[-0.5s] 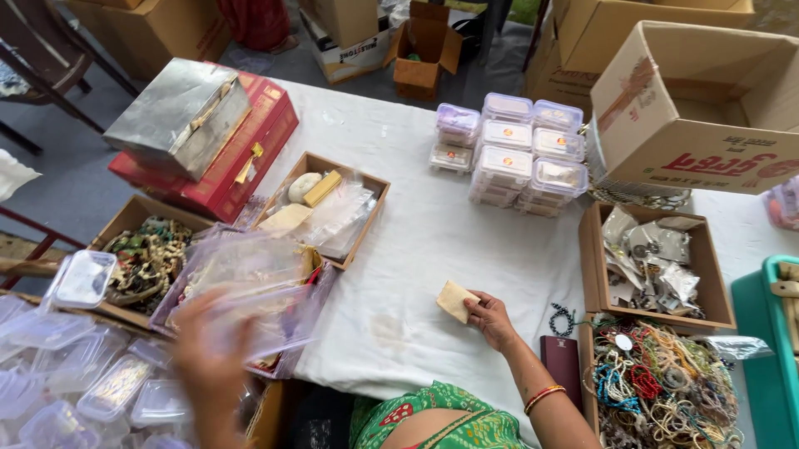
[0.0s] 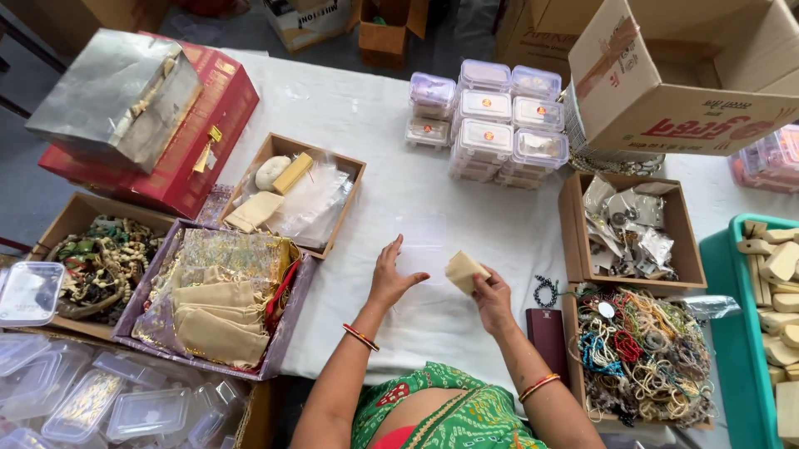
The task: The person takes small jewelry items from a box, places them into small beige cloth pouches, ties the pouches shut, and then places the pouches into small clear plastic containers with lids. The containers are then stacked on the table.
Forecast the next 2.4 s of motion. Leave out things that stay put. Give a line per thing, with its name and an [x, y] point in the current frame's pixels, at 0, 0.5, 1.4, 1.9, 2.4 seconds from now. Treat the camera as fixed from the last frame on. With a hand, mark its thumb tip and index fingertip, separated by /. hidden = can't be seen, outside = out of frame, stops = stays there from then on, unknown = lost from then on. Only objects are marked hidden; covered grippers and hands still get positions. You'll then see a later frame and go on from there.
small beige cloth pouch: [466, 272] [429, 281] [426, 280] hidden hidden
clear plastic container with lid: [422, 252] [428, 272] [422, 271] [427, 277] [427, 278]
left hand: [428, 275]/[398, 234] [434, 301]/[411, 247] [432, 297]/[420, 270] [422, 303]/[414, 258] [417, 281]/[408, 263]
right hand: [476, 273]/[474, 262] [437, 279]/[441, 265] [429, 286]/[440, 257] [433, 301]/[440, 272] [439, 288]/[440, 257]

